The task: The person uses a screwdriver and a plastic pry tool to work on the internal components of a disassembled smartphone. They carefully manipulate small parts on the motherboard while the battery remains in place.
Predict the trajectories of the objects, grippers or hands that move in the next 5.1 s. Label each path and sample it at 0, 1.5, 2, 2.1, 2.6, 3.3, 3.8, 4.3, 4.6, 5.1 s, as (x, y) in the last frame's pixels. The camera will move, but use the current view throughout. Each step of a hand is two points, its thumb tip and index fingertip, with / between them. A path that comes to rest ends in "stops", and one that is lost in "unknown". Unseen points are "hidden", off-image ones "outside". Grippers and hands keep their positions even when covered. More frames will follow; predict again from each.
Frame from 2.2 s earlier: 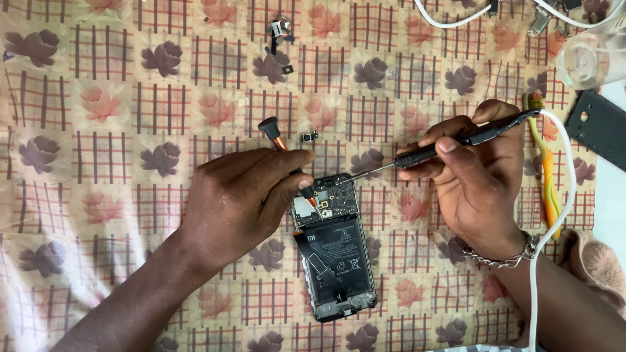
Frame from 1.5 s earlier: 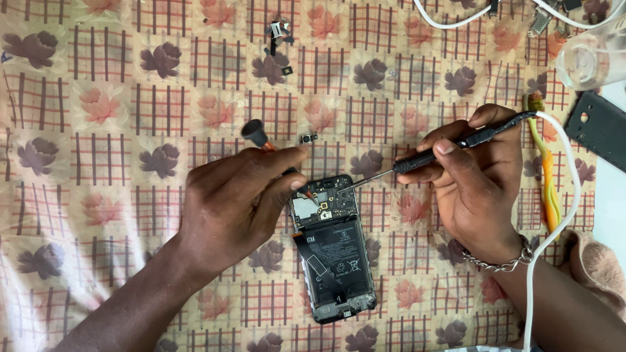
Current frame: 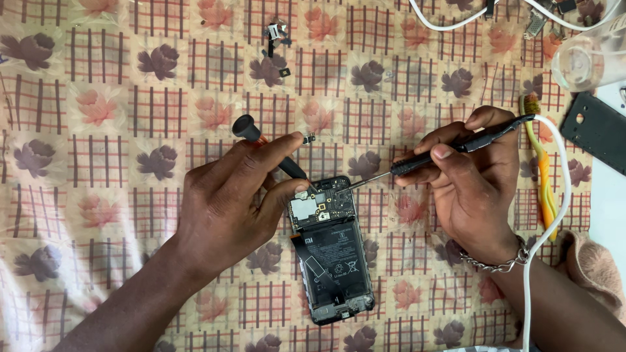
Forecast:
orange and black screwdriver: (277, 156) (279, 155) (284, 159) (283, 158) (250, 154) (277, 160) (266, 163) (270, 162) (274, 162) (277, 161)
black soldering iron with white cord: (430, 157) (420, 160) (416, 164) (415, 164) (415, 165) (411, 164) (411, 169) (414, 173) (409, 173) (395, 189)
left hand: (307, 187)/(293, 137) (306, 186)/(297, 142) (311, 188)/(302, 153) (311, 190)/(301, 152) (258, 184)/(271, 141) (304, 188)/(299, 160) (276, 184)/(284, 165) (284, 184)/(286, 161) (287, 187)/(291, 162) (291, 189)/(295, 164)
right hand: (445, 147)/(467, 124) (433, 154)/(458, 136) (427, 156)/(456, 141) (424, 159)/(452, 142) (425, 160)/(452, 146) (422, 160)/(444, 147) (422, 162)/(451, 142) (426, 164)/(458, 150) (426, 165)/(448, 142) (405, 187)/(438, 162)

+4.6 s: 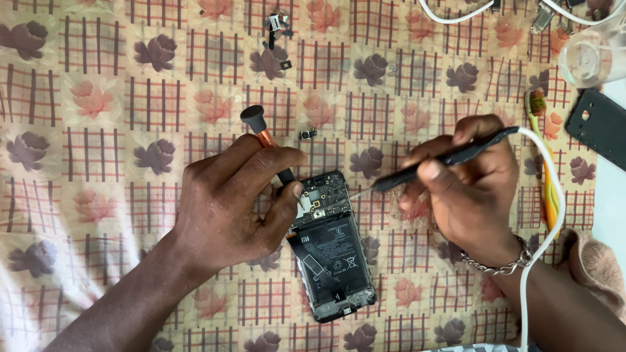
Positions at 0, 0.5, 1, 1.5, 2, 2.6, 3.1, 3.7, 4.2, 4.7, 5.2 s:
black soldering iron with white cord: (415, 171) (399, 187) (399, 187) (402, 186) (400, 188) (406, 189) (403, 200) (409, 257) (427, 225) (418, 189) (416, 171)
left hand: (289, 184)/(294, 158) (293, 186)/(298, 161) (293, 185)/(298, 160) (294, 185)/(297, 160) (275, 182)/(286, 154) (280, 188)/(292, 163) (282, 188)/(294, 163) (285, 186)/(297, 163) stops
right hand: (433, 163)/(455, 139) (409, 185)/(444, 160) (410, 184)/(442, 162) (411, 183)/(442, 159) (410, 185)/(444, 161) (416, 185)/(455, 164) (412, 193)/(452, 183) (388, 262)/(454, 271) (430, 225)/(471, 209) (431, 177)/(461, 168) (429, 165)/(460, 152)

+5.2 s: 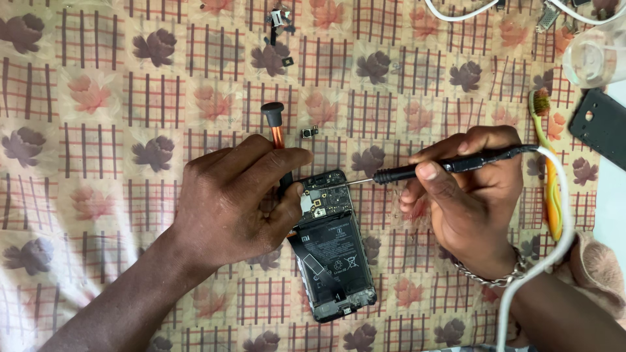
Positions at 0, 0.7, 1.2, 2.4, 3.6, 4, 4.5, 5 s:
orange and black screwdriver: (282, 160) (252, 172) (277, 165) (282, 163) stops
black soldering iron with white cord: (419, 170) (441, 166) (441, 165) (439, 168) (449, 160) (443, 164) stops
left hand: (288, 187)/(301, 161) (282, 188)/(280, 166) (303, 187)/(303, 165) (308, 190)/(305, 164) stops
right hand: (432, 165)/(464, 152) (465, 154)/(481, 144) (457, 149)/(482, 138) (454, 154)/(479, 147) (466, 146)/(476, 135) (457, 146)/(465, 144) stops

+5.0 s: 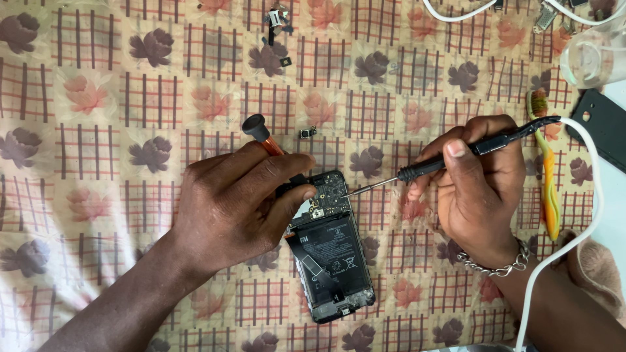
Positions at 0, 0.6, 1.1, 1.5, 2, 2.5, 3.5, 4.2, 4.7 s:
orange and black screwdriver: (284, 161) (283, 160) (283, 162) (285, 163) (283, 165) (275, 152) (274, 149) (273, 152) (280, 157)
black soldering iron with white cord: (441, 161) (441, 162) (473, 147) (464, 155) (446, 155) (465, 146) (456, 152) (454, 154) (450, 155)
left hand: (311, 191)/(306, 166) (312, 193)/(305, 165) (311, 192)/(305, 167) (312, 195)/(305, 162) (307, 197)/(305, 149) (300, 179)/(295, 131) (302, 175)/(271, 99) (296, 175)/(251, 90) (304, 188)/(254, 106)
right hand: (456, 144)/(467, 144) (455, 145)/(464, 145) (508, 123)/(486, 148) (497, 130)/(484, 143) (465, 138)/(468, 143) (490, 126)/(483, 141) (477, 132)/(481, 139) (472, 135)/(476, 141) (466, 136)/(472, 139)

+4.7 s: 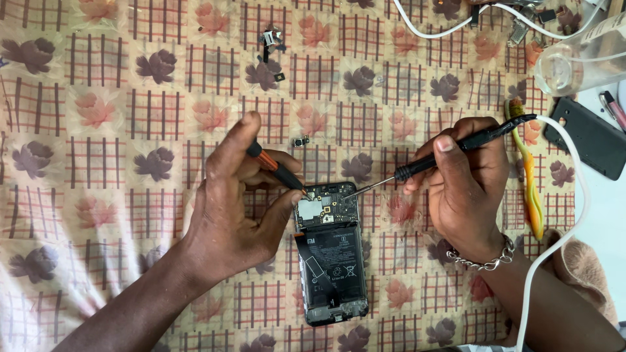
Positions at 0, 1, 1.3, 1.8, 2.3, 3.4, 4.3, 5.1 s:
left hand: (297, 193)/(247, 117) (298, 196)/(272, 130) (297, 196)/(273, 127) (295, 194)/(268, 120) (295, 195)/(272, 123) (291, 195)/(250, 121) (294, 193)/(259, 126) (296, 197)/(262, 131)

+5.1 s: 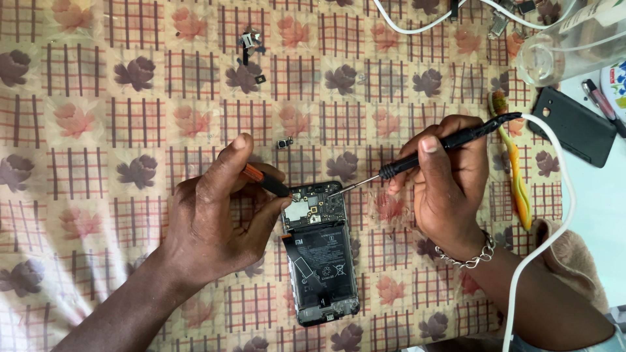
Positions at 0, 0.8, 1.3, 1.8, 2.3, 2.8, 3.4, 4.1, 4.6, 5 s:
left hand: (283, 200)/(242, 135) (283, 201)/(243, 136) (283, 201)/(243, 136) (284, 200)/(244, 134) (284, 201)/(247, 135) (285, 200)/(249, 135) (284, 199)/(240, 133) (283, 199)/(228, 122) (262, 192)/(212, 111) (280, 188)/(226, 116)
right hand: (431, 141)/(438, 136) (430, 138)/(436, 138) (432, 137)/(438, 139) (433, 138)/(439, 139) (435, 139)/(443, 139) (435, 141)/(443, 142) (435, 144)/(445, 140) (434, 143)/(440, 142) (427, 153)/(431, 138) (424, 153)/(427, 146)

